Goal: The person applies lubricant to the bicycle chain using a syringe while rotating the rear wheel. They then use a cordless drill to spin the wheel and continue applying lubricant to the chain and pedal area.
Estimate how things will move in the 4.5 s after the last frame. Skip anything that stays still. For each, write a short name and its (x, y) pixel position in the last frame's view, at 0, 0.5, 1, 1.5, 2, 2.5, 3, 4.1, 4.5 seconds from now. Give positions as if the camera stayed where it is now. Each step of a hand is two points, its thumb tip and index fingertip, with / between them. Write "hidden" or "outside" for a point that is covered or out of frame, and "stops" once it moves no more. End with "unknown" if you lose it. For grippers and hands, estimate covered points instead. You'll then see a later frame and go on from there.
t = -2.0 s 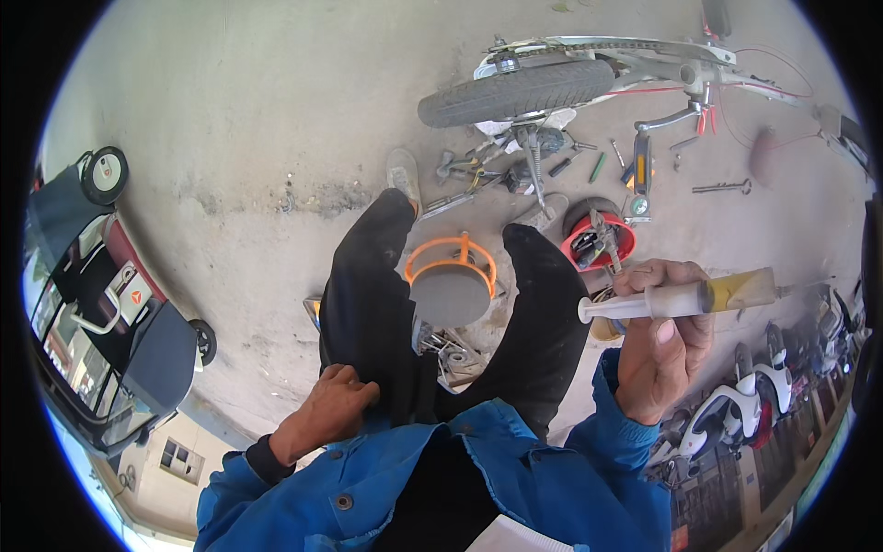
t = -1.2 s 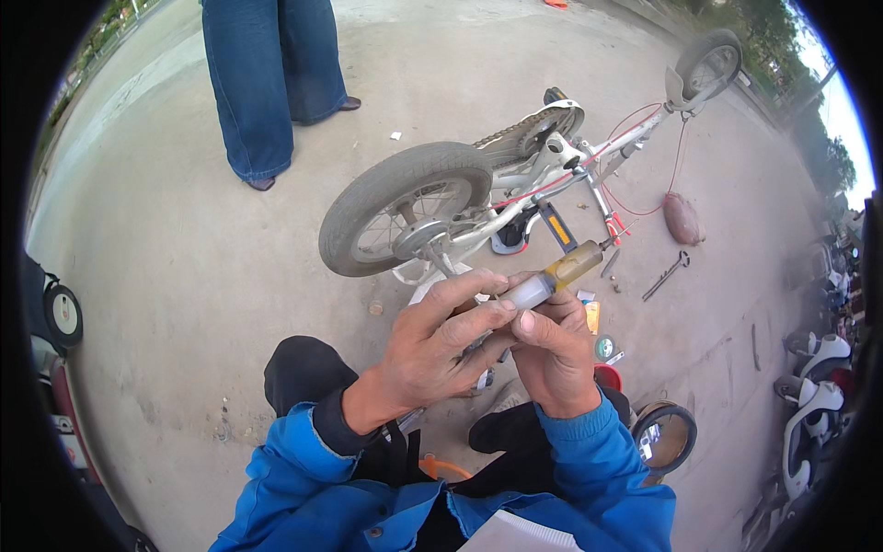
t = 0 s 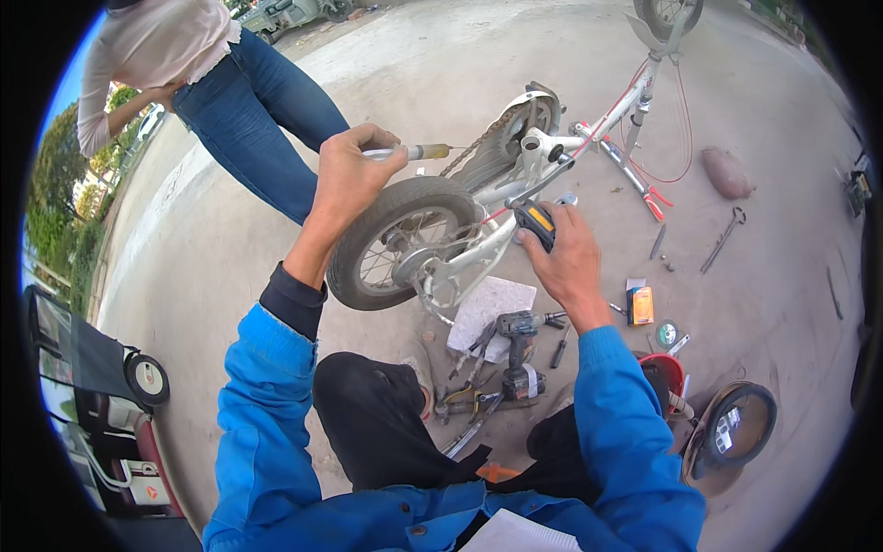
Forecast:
plastic syringe of yellow oil: (410, 152) (408, 156) (407, 163) (392, 176) (357, 195) (336, 215) (338, 212) (337, 222) (336, 222)
dark grey bicycle pedal: (537, 224) (539, 228) (540, 226) (542, 230) (550, 231) (552, 226) (549, 227) (604, 146) (621, 121)
left hand: (401, 148)/(395, 147) (400, 153)/(391, 150) (399, 162)/(389, 159) (381, 174)/(373, 171) (348, 193)/(342, 187) (327, 215)/(313, 205) (334, 216)/(308, 190) (328, 222)/(322, 212) (326, 220)/(320, 213)
right hand: (525, 233)/(544, 205) (532, 228)/(548, 207) (534, 228)/(552, 208) (535, 230)/(553, 210) (542, 224)/(563, 207) (537, 222)/(562, 202) (543, 223)/(561, 206) (596, 147)/(625, 126) (620, 122)/(640, 99)

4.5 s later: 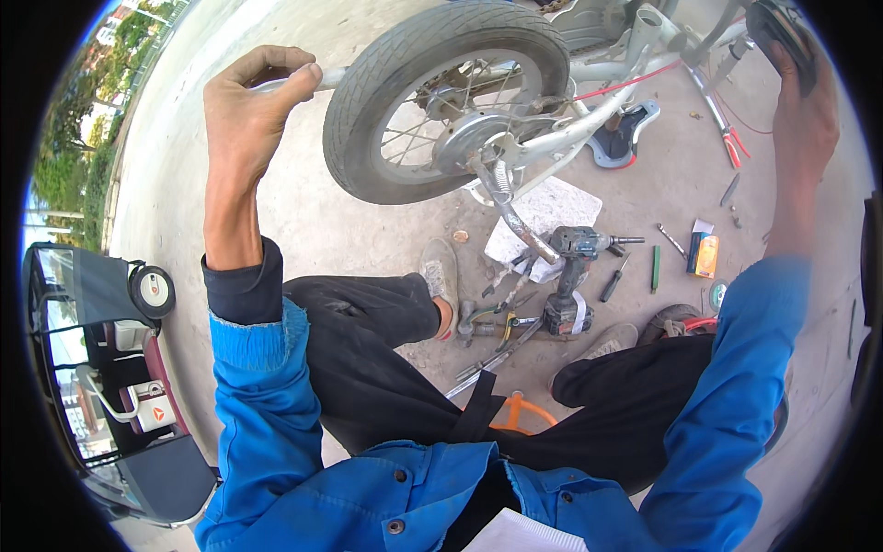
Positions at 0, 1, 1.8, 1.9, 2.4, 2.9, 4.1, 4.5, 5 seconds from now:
plastic syringe of yellow oil: (331, 77) (333, 80) (333, 82) (333, 83) (335, 81) (334, 83) (331, 85) (333, 78) (298, 116)
dark grey bicycle pedal: (782, 41) (778, 71) (722, 118) (715, 122) (666, 149) (645, 165) (769, 59) (783, 60) (813, 96)
left hand: (313, 73)/(306, 65) (315, 74)/(312, 70) (315, 74)/(310, 70) (314, 75)/(309, 71) (314, 74)/(309, 70) (314, 74)/(309, 70) (311, 75)/(306, 71) (316, 72)/(310, 66) (275, 128)/(272, 121)

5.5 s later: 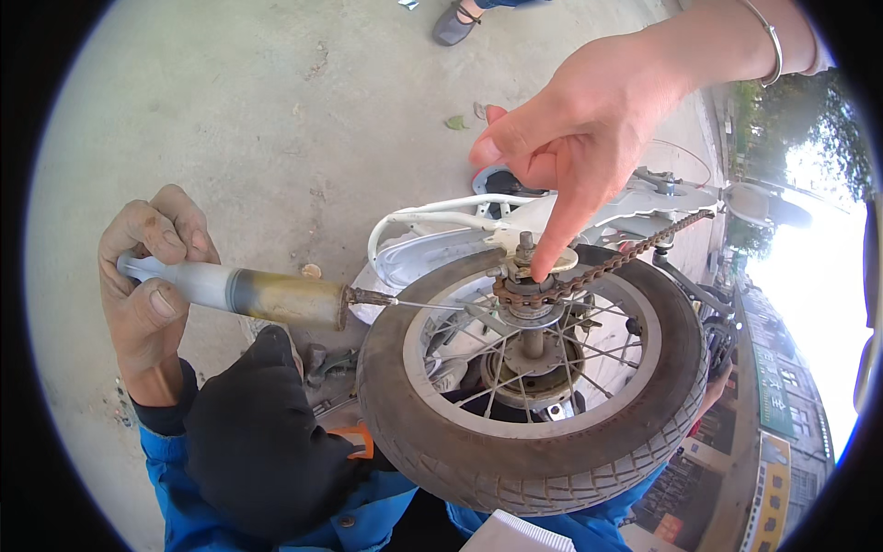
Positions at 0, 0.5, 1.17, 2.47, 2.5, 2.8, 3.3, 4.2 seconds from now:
plastic syringe of yellow oil: (241, 291) (249, 323) (504, 507) (426, 465) (427, 466) (424, 496) (408, 507) (415, 512)
dark grey bicycle pedal: (719, 345) (718, 343) (704, 320) (723, 287) (722, 286) (720, 278) (687, 251) (628, 232)
left hand: (175, 299)/(171, 253) (197, 368)/(178, 277) outside/(220, 542) (488, 429)/(449, 407) (490, 427)/(455, 407) (494, 430)/(471, 412) (480, 431)/(463, 420) (489, 436)/(473, 426)
right hand: (708, 351)/(717, 347) (709, 344)/(725, 346) (698, 328)/(711, 321) (717, 292)/(732, 291) (717, 291)/(732, 290) (713, 286)/(729, 285) (667, 261)/(695, 256) (607, 248)/(637, 240)

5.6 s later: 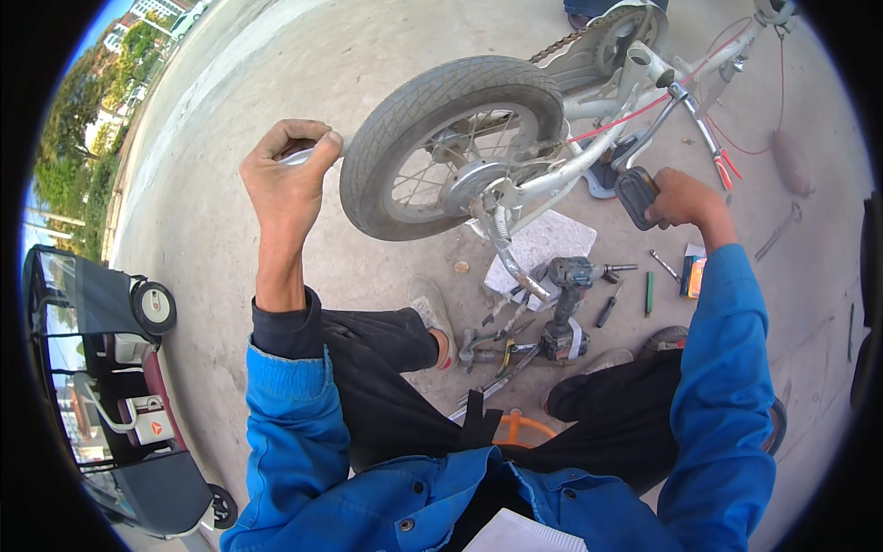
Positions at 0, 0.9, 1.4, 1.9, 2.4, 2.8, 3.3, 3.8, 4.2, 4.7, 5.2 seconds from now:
plastic syringe of yellow oil: (323, 150) (339, 146) (333, 141) (329, 109) (485, 137) (503, 133) (500, 134) (526, 127) (508, 120) (499, 116) (507, 108)
dark grey bicycle pedal: (637, 196) (750, 91) stops
left hand: (330, 134)/(326, 132) (328, 139)/(325, 137) (328, 148)/(314, 138) (296, 135)/(298, 130) (444, 191)/(450, 188) (467, 193)/(456, 182) (471, 184)/(461, 195) (511, 197)/(480, 187) (495, 193)/(449, 120) (472, 187)/(440, 146) (491, 210)/(475, 165)
right hand: (657, 218)/(663, 206) (774, 99)/(769, 96) (778, 78)/(785, 67) (476, 186)/(482, 130) (449, 154)/(447, 141) (455, 158)/(455, 146) (454, 158)/(456, 151) (494, 140)/(479, 126) (488, 128)/(466, 116) (477, 130)/(461, 127) (484, 106)/(463, 135)

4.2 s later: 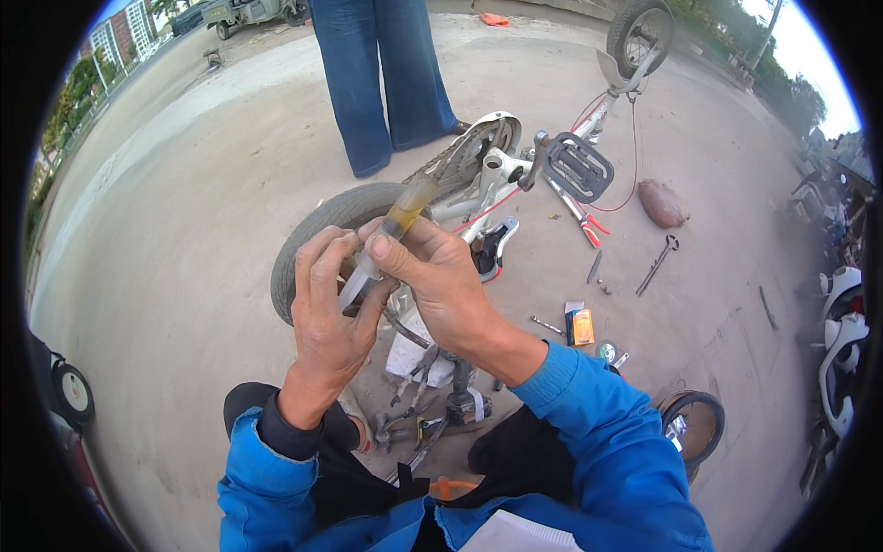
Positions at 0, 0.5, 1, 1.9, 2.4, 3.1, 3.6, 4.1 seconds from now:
plastic syringe of yellow oil: (388, 232) (382, 230) (386, 225) (377, 230) (260, 218) (275, 237) stops
dark grey bicycle pedal: (578, 167) (578, 167) (578, 167) (578, 167) (578, 167) (574, 157) (575, 154) (592, 141)
left hand: (383, 281)/(353, 234) (368, 277)/(349, 250) (381, 291)/(370, 260) (365, 287)/(362, 272) (245, 216)/(237, 210) (263, 225)/(256, 223) (265, 225)/(253, 232) (265, 229)/(254, 236)
right hand: (376, 239)/(362, 231) (370, 240)/(359, 238) (374, 226)/(361, 243) (367, 223)/(365, 271) (573, 114)/(542, 119) (567, 145)/(592, 127) (568, 164)/(587, 129) (594, 148)/(613, 116)

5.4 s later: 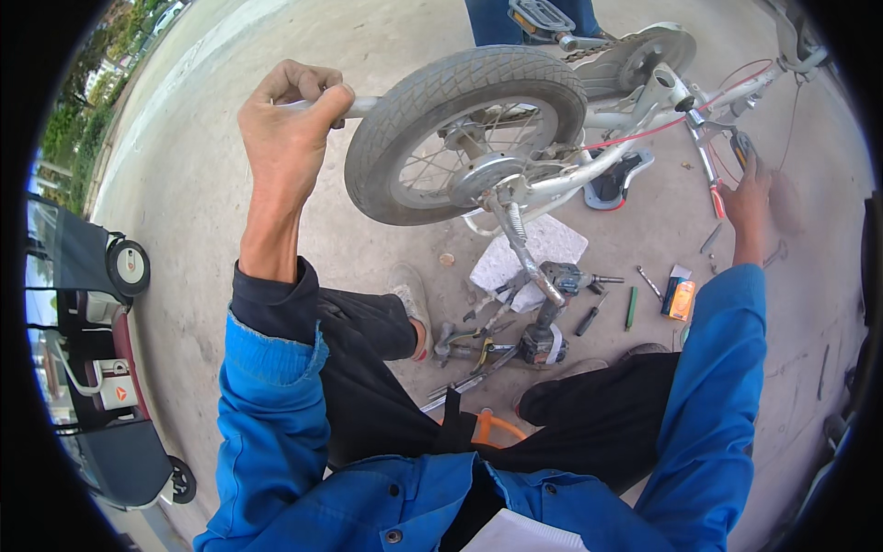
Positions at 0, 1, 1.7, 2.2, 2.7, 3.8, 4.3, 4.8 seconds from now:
plastic syringe of yellow oil: (362, 106) (363, 105) (361, 105) (357, 98) (350, 112) (355, 110) (352, 118) (338, 140)
dark grey bicycle pedal: (745, 152) (651, 200) (718, 164) (741, 149) stops
left hand: (340, 93)/(315, 108) (346, 88)/(315, 102) (340, 91)/(315, 108) (349, 90)/(327, 89) (340, 109)/(335, 97) (350, 119)/(354, 108) (346, 127)/(350, 113) (349, 144)/(355, 121)
right hand: (727, 184)/(753, 147) (653, 230)/(660, 200) (725, 179)/(727, 140) (755, 151)/(748, 133) (755, 161)/(748, 132) (750, 154)/(748, 128) (755, 152)/(758, 127) (755, 149)/(756, 119)

